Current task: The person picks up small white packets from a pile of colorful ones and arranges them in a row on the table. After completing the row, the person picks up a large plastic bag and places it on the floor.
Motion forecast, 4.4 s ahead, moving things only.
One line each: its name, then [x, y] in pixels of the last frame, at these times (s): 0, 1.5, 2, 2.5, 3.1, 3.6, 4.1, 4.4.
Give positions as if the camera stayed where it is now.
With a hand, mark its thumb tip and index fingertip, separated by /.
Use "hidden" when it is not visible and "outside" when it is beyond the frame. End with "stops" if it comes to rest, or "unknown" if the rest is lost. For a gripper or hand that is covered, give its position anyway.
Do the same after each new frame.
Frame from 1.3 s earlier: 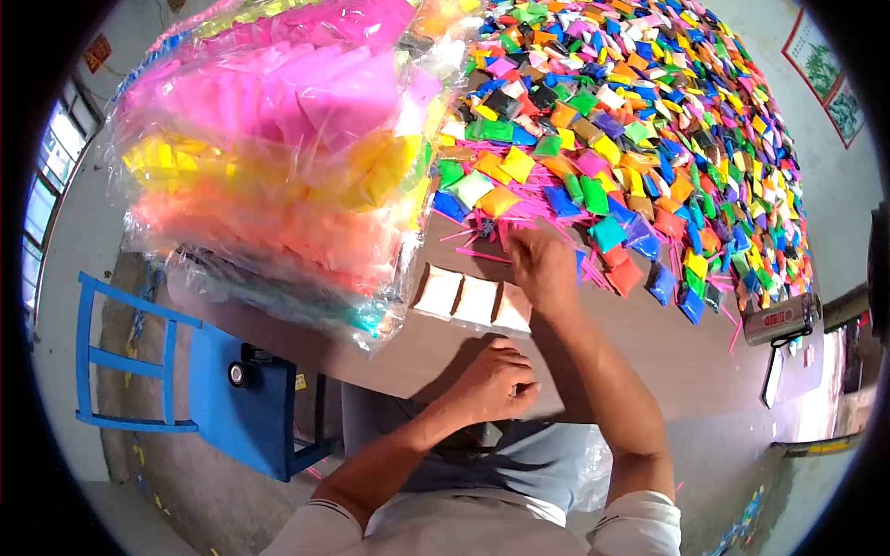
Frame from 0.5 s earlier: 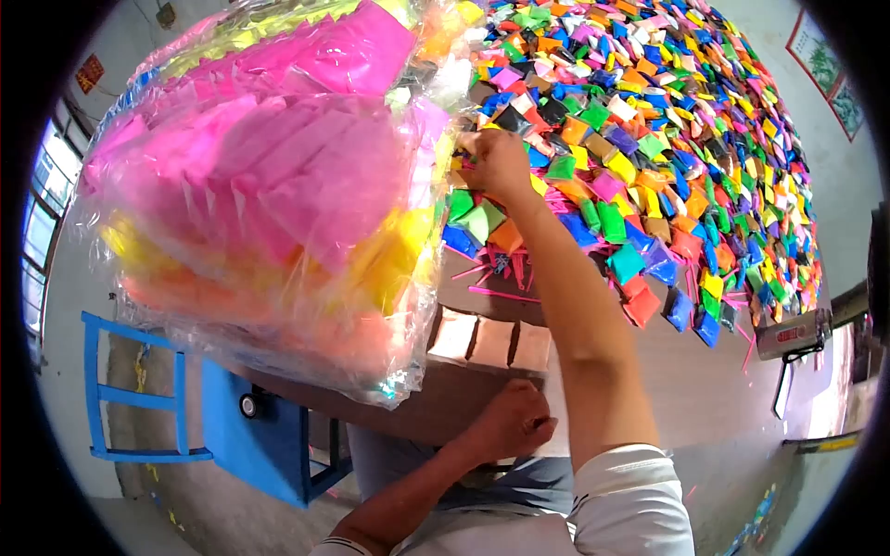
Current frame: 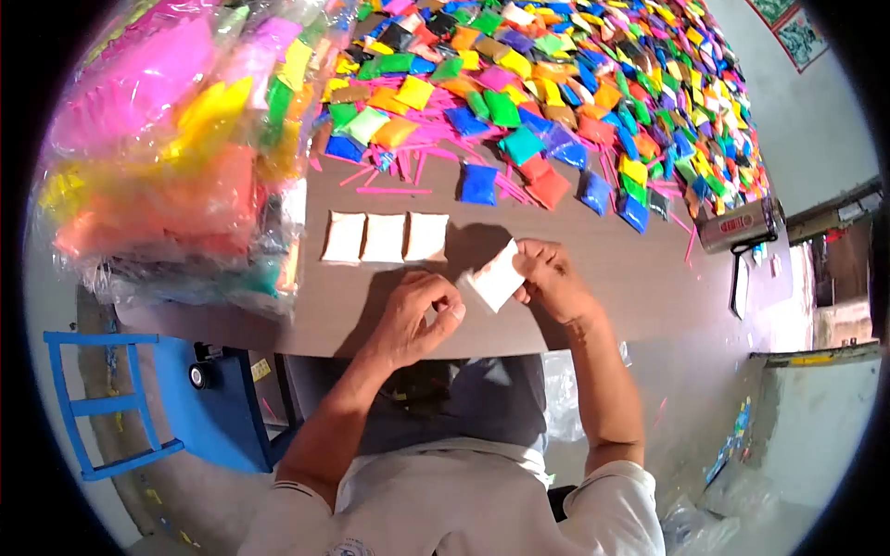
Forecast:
small white packet: [496, 277] [472, 293] [473, 289] stops
left hand: [460, 310]/[449, 306] [465, 322]/[460, 313] [473, 316]/[469, 303] stops
right hand: [512, 253]/[501, 266] [474, 291]/[466, 280] [485, 289]/[477, 277] [476, 300]/[469, 284] [471, 295]/[467, 285] [481, 293]/[468, 282] [474, 292]/[465, 285] [471, 295]/[464, 284]

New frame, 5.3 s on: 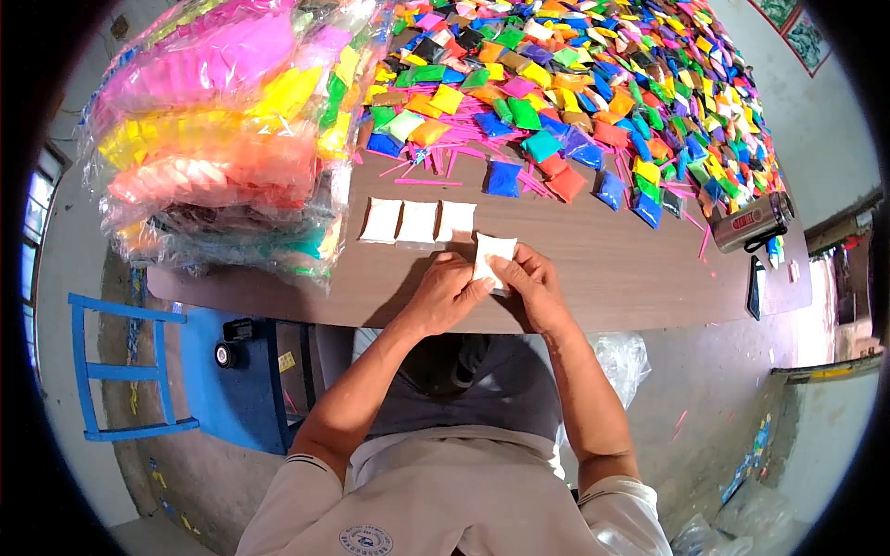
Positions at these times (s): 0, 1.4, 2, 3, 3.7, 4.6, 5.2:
small white packet: [494, 260] [493, 220] stops
small white packet: hidden hidden hidden hidden [411, 49] [495, 267] [500, 280]
left hand: [492, 286]/[487, 284] [490, 289]/[466, 296] [490, 292]/[465, 298] [487, 286]/[471, 291] stops
right hand: [496, 261]/[487, 255] [489, 220]/[504, 211] [495, 220]/[501, 216] [430, 52]/[427, 43] [413, 45]/[412, 49] [501, 282]/[510, 243] [504, 276]/[501, 267]

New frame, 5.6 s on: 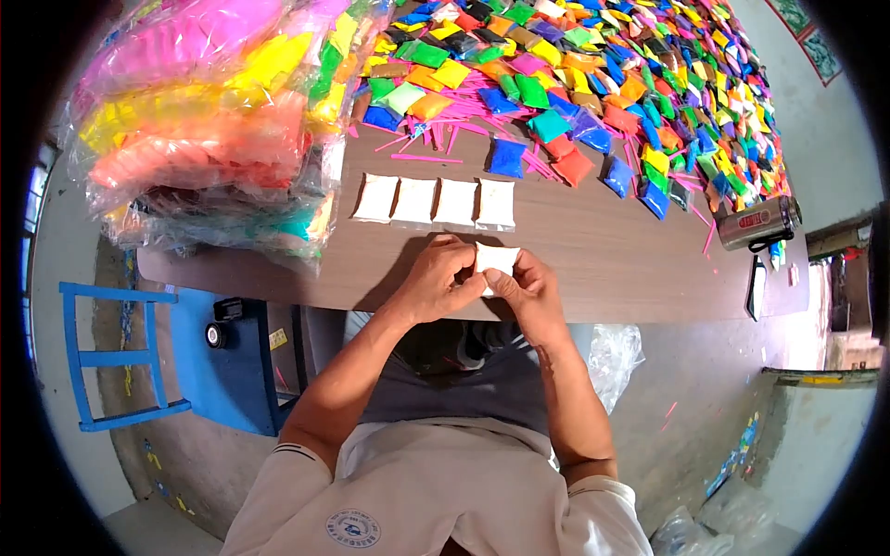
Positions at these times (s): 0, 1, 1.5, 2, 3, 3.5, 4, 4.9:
small white packet: [495, 265] [497, 249] [552, 234] [531, 213] stops
small white packet: hidden hidden hidden hidden [621, 93] [620, 111] [494, 271] [496, 258]
right hand: [490, 270]/[488, 258] [496, 257]/[487, 259] [543, 238]/[539, 230] [537, 206]/[554, 198] [620, 90]/[629, 84] [637, 106]/[629, 110] [498, 269]/[485, 265] [496, 258]/[487, 254]

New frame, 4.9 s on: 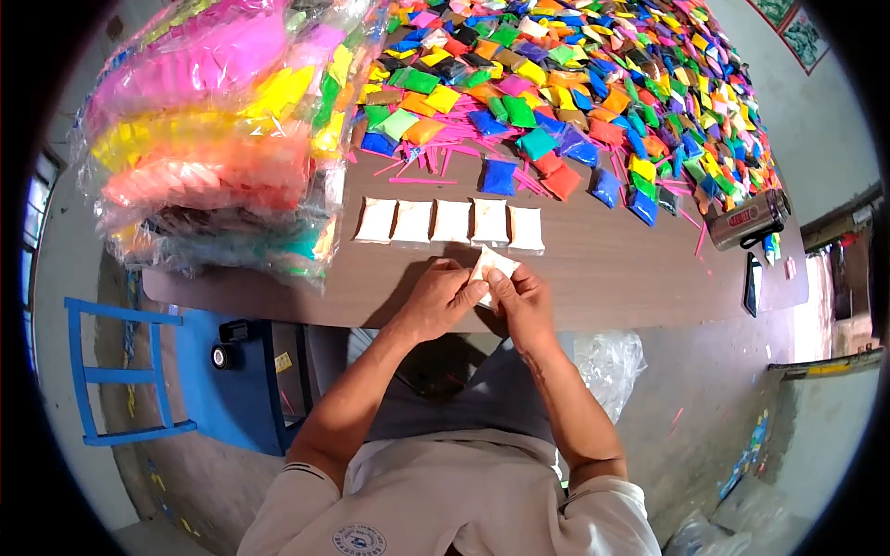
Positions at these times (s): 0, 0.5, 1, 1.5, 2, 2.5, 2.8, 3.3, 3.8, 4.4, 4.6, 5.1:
small white packet: [492, 272] [494, 272] [491, 269] [490, 269] [563, 254] [560, 232] stops
small white packet: hidden hidden hidden hidden hidden hidden hidden hidden hidden [627, 74] [641, 115] [601, 280]
left hand: [488, 286]/[473, 292] [490, 291]/[477, 292] [490, 292]/[481, 290] [484, 284]/[471, 300] [490, 295]/[458, 304] [496, 298]/[467, 307] [563, 318]/[536, 318] [590, 323]/[582, 316] [587, 316]/[574, 314] [591, 301]/[571, 307] [590, 302]/[569, 304] [592, 297]/[586, 297]
right hand: [491, 271]/[482, 269] [500, 267]/[485, 269] [502, 263]/[486, 270] [496, 268]/[483, 272] [562, 257]/[554, 253] [569, 229]/[586, 215] [561, 231]/[567, 228] [582, 227]/[585, 239] [616, 99]/[618, 98] [625, 68]/[627, 73] [641, 110]/[643, 113] [602, 278]/[593, 272]

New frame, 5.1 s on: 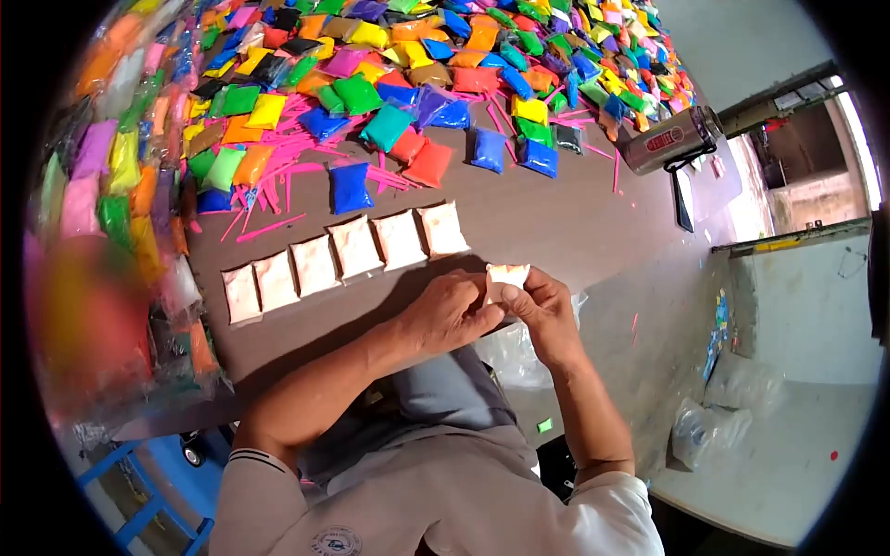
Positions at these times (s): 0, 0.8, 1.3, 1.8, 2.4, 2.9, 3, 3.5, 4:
small white packet: [505, 282] [502, 275] [500, 220] [480, 218] stops
left hand: [499, 311]/[493, 306] [508, 304]/[496, 300] [498, 316]/[472, 321] [491, 326]/[473, 331] [487, 326]/[477, 329] [476, 339]/[484, 332] [476, 337]/[485, 331] [488, 333]/[497, 325] [490, 325]/[500, 317]
right hand: [504, 287]/[493, 277] [504, 277]/[493, 272] [497, 217]/[490, 215] [480, 220]/[498, 192] [471, 232]/[475, 226] [281, 344]/[256, 287] [277, 342]/[252, 285] [333, 327]/[328, 266] [400, 293]/[402, 242]

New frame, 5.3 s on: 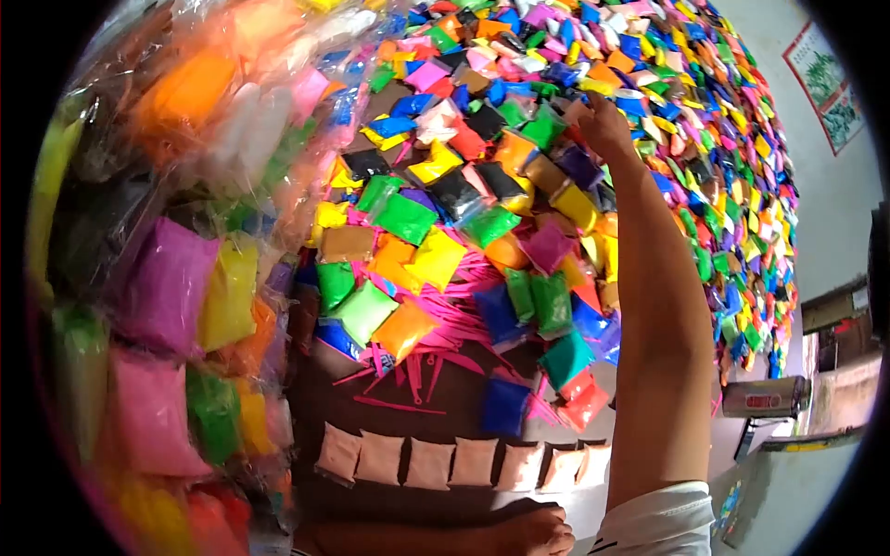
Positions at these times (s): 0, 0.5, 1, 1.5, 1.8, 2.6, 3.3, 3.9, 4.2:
small white packet: [576, 114] [694, 334] [602, 529] [601, 534] [622, 530] [627, 469] [618, 492] hidden hidden
small white packet: [439, 118] [439, 118] [439, 118] [439, 118] [439, 118] [439, 118] [439, 118] [428, 119] [491, 138]
left hand: [561, 552]/[550, 549] [576, 542]/[559, 540] [590, 532]/[593, 518] [584, 544]/[589, 528] [576, 542]/[567, 537] [570, 546]/[559, 543] [570, 547]/[558, 542] [569, 544]/[561, 540] [573, 542]/[564, 537]
right hand: [585, 108]/[586, 95] [671, 329]/[678, 314] [589, 548]/[601, 534] [601, 522]/[597, 511] [626, 516]/[616, 512] [616, 466]/[634, 456] [639, 386]/[644, 381] [421, 130]/[433, 124] [520, 132]/[521, 163]

